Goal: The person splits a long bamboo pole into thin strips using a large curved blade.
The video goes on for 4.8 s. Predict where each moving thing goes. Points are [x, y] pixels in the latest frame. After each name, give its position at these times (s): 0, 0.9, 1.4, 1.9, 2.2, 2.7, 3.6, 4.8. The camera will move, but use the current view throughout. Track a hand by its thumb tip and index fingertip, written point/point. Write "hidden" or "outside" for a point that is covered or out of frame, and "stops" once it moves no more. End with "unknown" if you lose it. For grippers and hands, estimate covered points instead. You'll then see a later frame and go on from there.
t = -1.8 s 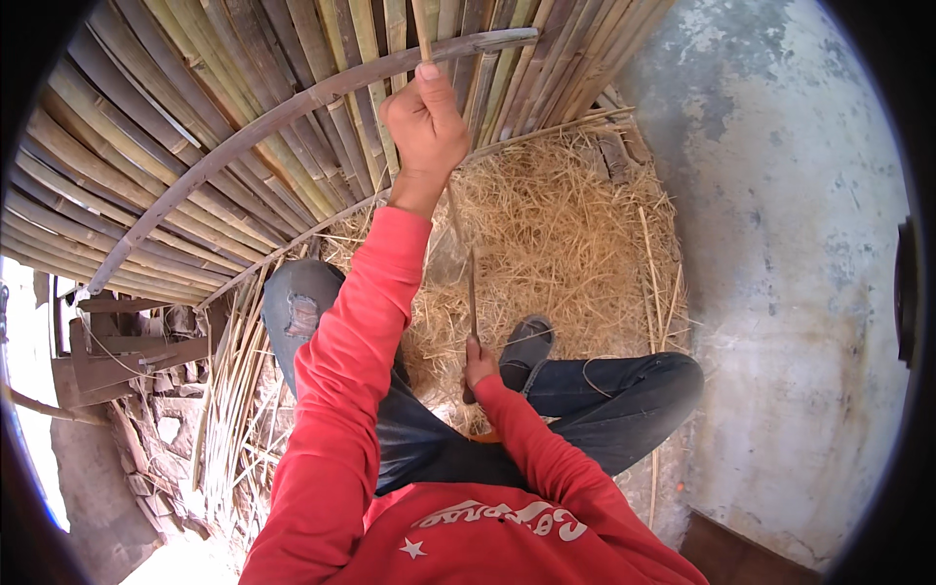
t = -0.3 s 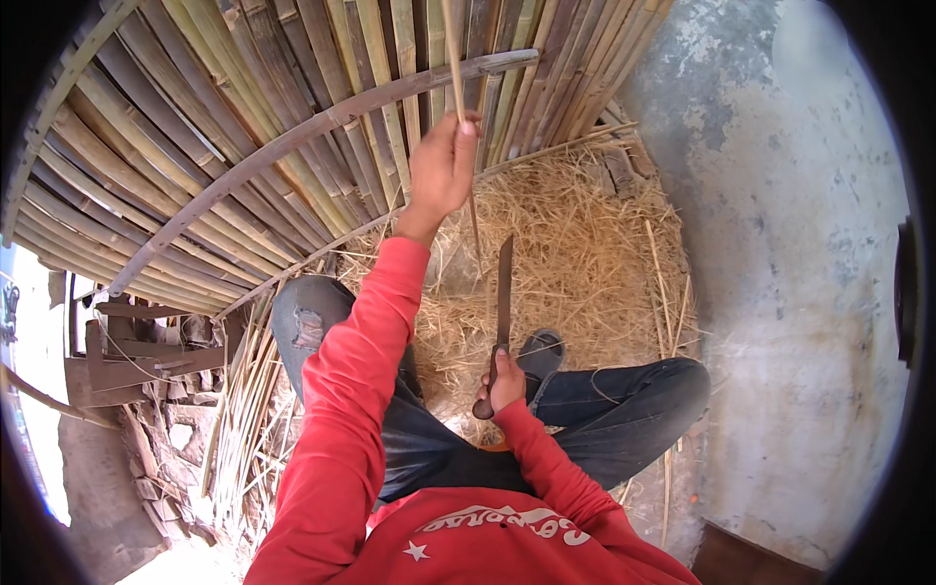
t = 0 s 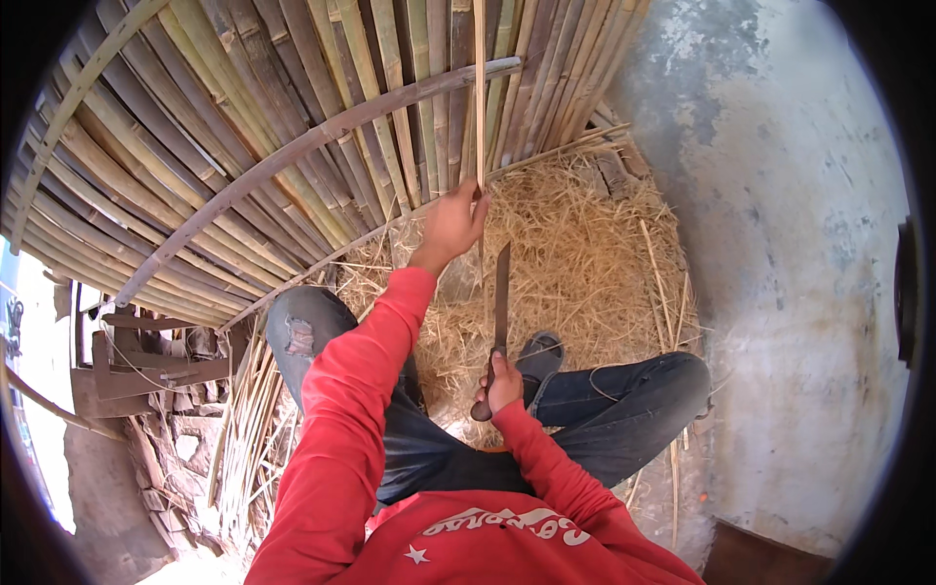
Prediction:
machete with dark wooden handle: [502, 317] [525, 317] [562, 268] [537, 209] [596, 80] [547, 135] [759, 105] [605, 207]
long thin bamboo strip: [480, 132] [307, 117] [462, 53] [528, 50] [598, 56] [552, 72] [500, 61] [516, 34]
left hand: [489, 198]/[482, 192] [367, 124]/[365, 126] [512, 125]/[502, 128] [734, 160]/[739, 159] unknown
right hand: [499, 353]/[490, 366] [513, 350]/[502, 360] [505, 319]/[522, 317] [540, 159]/[566, 133] [537, 103]/[549, 104] [504, 166]/[514, 174] [783, 190]/[696, 163] [666, 291]/[582, 298]

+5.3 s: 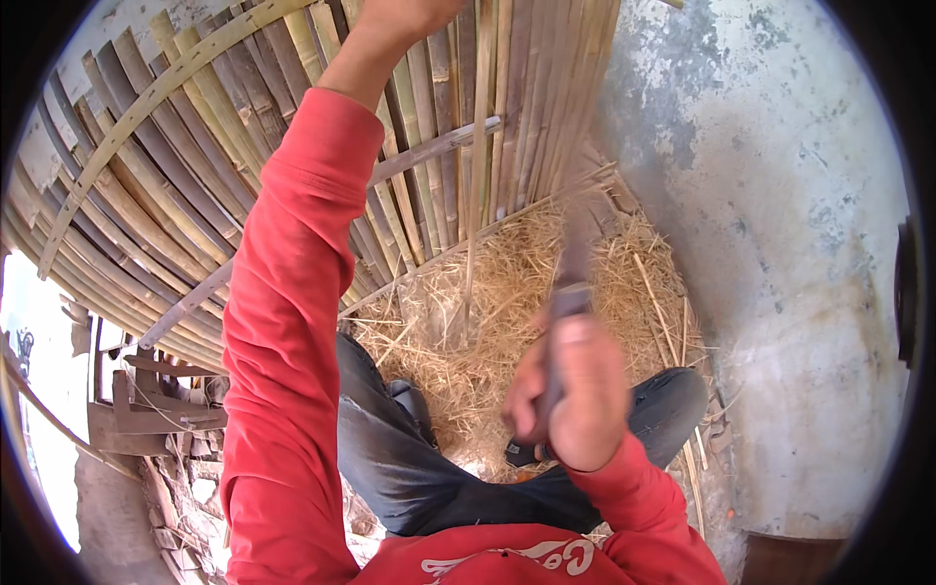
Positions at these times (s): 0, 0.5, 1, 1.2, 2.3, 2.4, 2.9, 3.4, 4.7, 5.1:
machete with dark wooden handle: [575, 249] [625, 182] [508, 272] [669, 189] [677, 208] [514, 272] [491, 295] [491, 301] [508, 324] [480, 311]
long thin bamboo strip: [480, 124] [433, 122] [433, 133] [436, 138] [454, 137] [454, 135] [437, 136] [446, 143] [440, 160] [440, 155]
right hand: [579, 315]/[536, 320] [615, 268]/[572, 268] [538, 307]/[495, 352] [673, 270]/[582, 300] [694, 281]/[595, 316] [547, 310]/[499, 370] [560, 323]/[512, 373] [515, 349]/[482, 396] [516, 347]/[489, 382] [524, 345]/[478, 371]

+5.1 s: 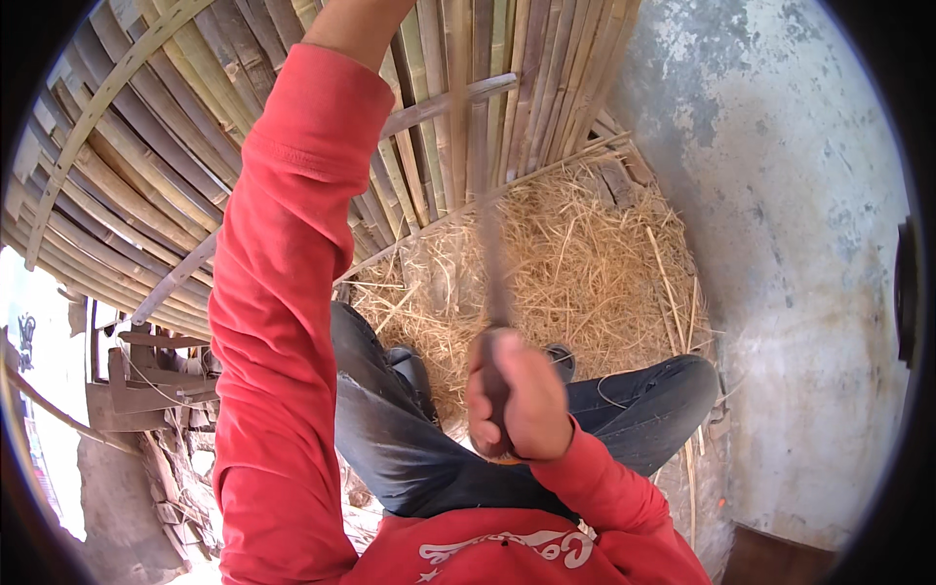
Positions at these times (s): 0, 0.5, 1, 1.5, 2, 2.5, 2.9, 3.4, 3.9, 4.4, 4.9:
machete with dark wooden handle: [497, 292] [645, 233] [660, 223] [535, 253] [485, 355] [586, 210] [517, 238] [488, 321] [465, 307] [510, 252] [474, 341]
long thin bamboo strip: [458, 110] [462, 119] [433, 123] [424, 125] [427, 131] [441, 136] [414, 136] stops
right hand: [546, 335]/[492, 358] [644, 312]/[555, 329] [621, 306]/[550, 332] [544, 296]/[506, 343] [485, 371]/[474, 398] [557, 274]/[508, 302] [544, 279]/[506, 318] [496, 346]/[481, 379] [475, 334]/[460, 363] [508, 293]/[493, 323] [480, 363]/[471, 393]

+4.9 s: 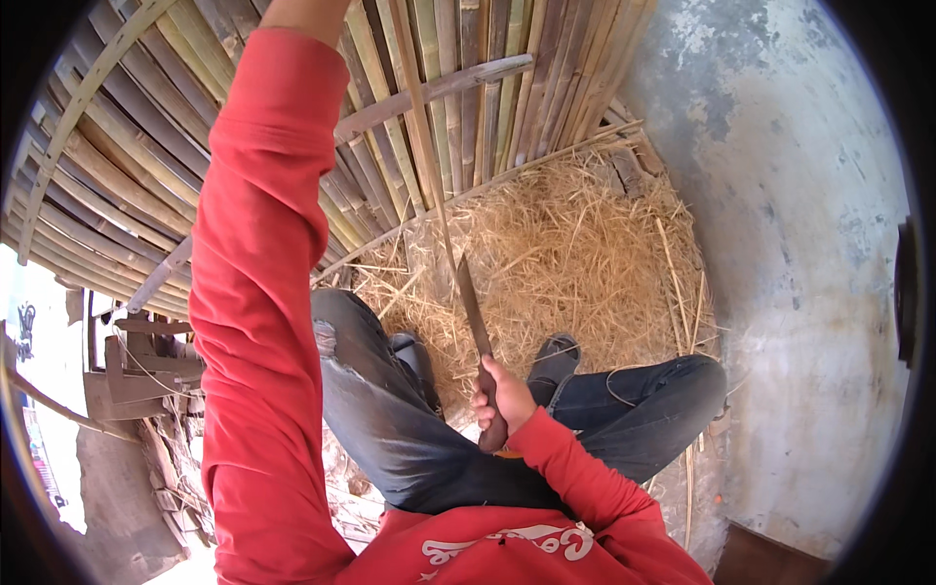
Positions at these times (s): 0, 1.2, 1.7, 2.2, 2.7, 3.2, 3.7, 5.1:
machete with dark wooden handle: [480, 332] [461, 303] [583, 221] [489, 307] [521, 285] [535, 266] [477, 295] [479, 327]
long thin bamboo strip: [420, 110] hidden hidden hidden [377, 147] [415, 143] [437, 129] [449, 124]
right hand: [486, 355]/[477, 385] [488, 330]/[473, 358] [559, 279]/[523, 303] [490, 337]/[480, 365] [522, 317]/[507, 343] [530, 304]/[511, 328] [468, 318]/[463, 342] [478, 337]/[470, 360]

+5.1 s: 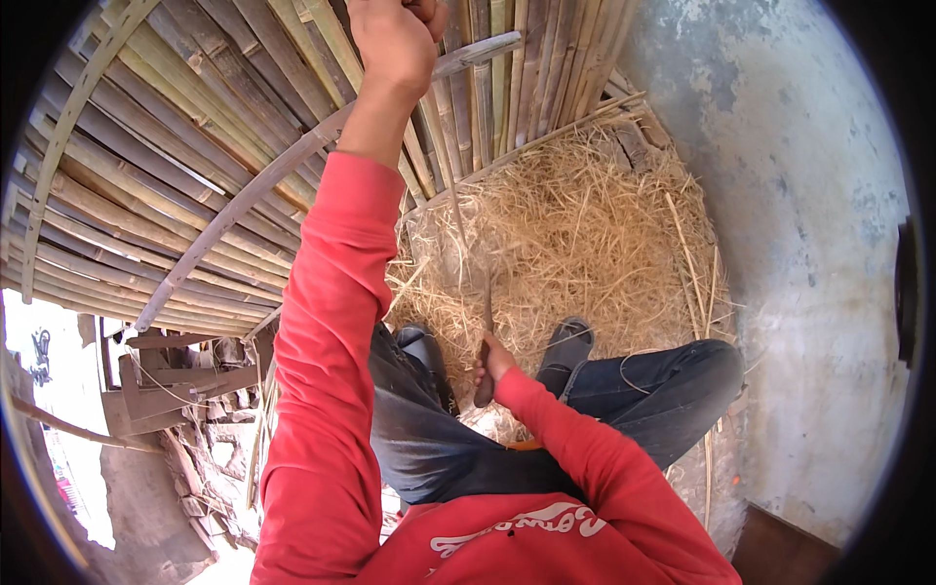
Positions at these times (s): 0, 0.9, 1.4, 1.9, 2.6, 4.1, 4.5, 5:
machete with dark wooden handle: [487, 319] [487, 255] [498, 283] [466, 311] [566, 180] [493, 295] [537, 235] [532, 215]
long thin bamboo strip: [431, 117] [415, 127] [429, 126] [415, 120] [392, 130] [387, 148] [405, 155] [379, 150]
left hand: outside/[396, 3] outside/[368, 9] outside/[400, 11] outside/[376, 12] outside/[360, 19] [299, 5]/[347, 27] outside/[374, 22] [287, 11]/[338, 35]
right hand: [487, 329]/[479, 353] [491, 295]/[467, 321] [500, 302]/[479, 326] [471, 325]/[461, 349] [581, 236]/[529, 273] [507, 322]/[489, 359] [513, 285]/[485, 310] [489, 277]/[494, 293]

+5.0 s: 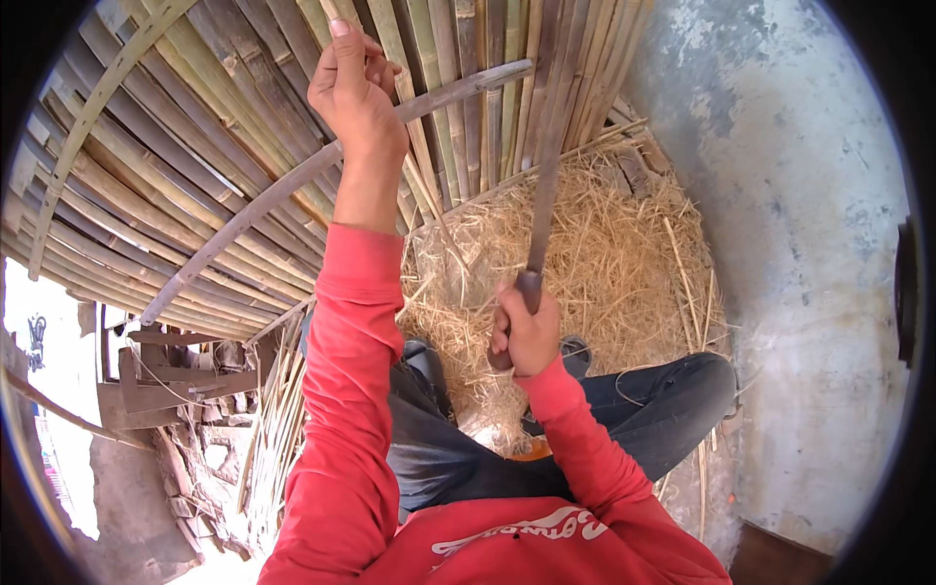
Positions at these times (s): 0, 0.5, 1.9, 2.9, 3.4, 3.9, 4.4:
machete with dark wooden handle: [541, 231] [502, 310] [496, 337] [547, 232] [505, 263] [489, 311] [498, 323]
long thin bamboo strip: [408, 161] [388, 156] [417, 181] [433, 173] [431, 166] [449, 165] [454, 170]
left hand: [334, 23]/[377, 52] [306, 53]/[349, 85] [327, 43]/[370, 79] [373, 86]/[405, 127] [390, 78]/[416, 122] [406, 79]/[424, 123] [414, 76]/[432, 121]
right hand: [499, 287]/[503, 303] [487, 349]/[491, 358] [483, 378]/[485, 384] [503, 283]/[507, 292] [488, 303]/[490, 311] [479, 351]/[481, 356] [487, 334]/[488, 340]

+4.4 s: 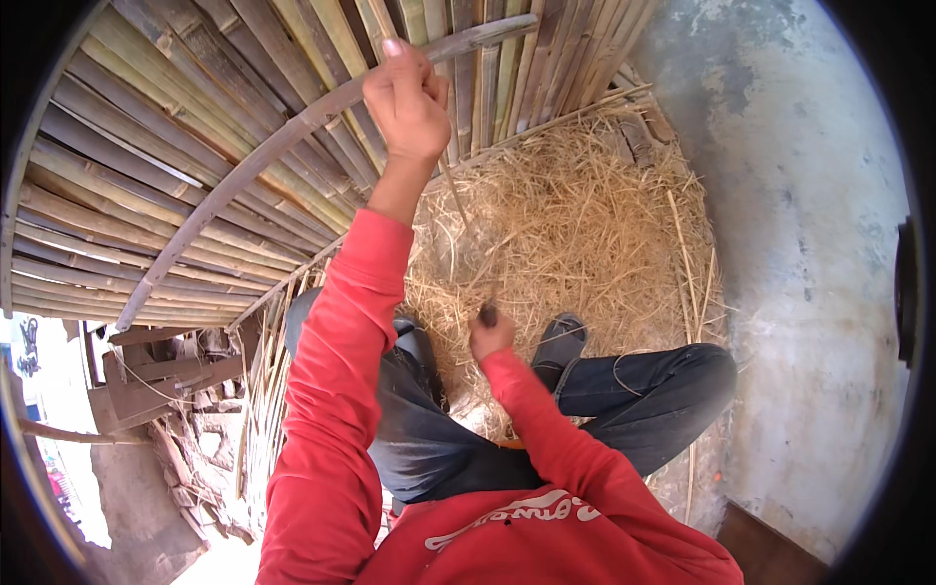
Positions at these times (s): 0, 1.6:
machete with dark wooden handle: [488, 304] [529, 231]
right hand: [477, 317]/[478, 322] [486, 293]/[489, 301]

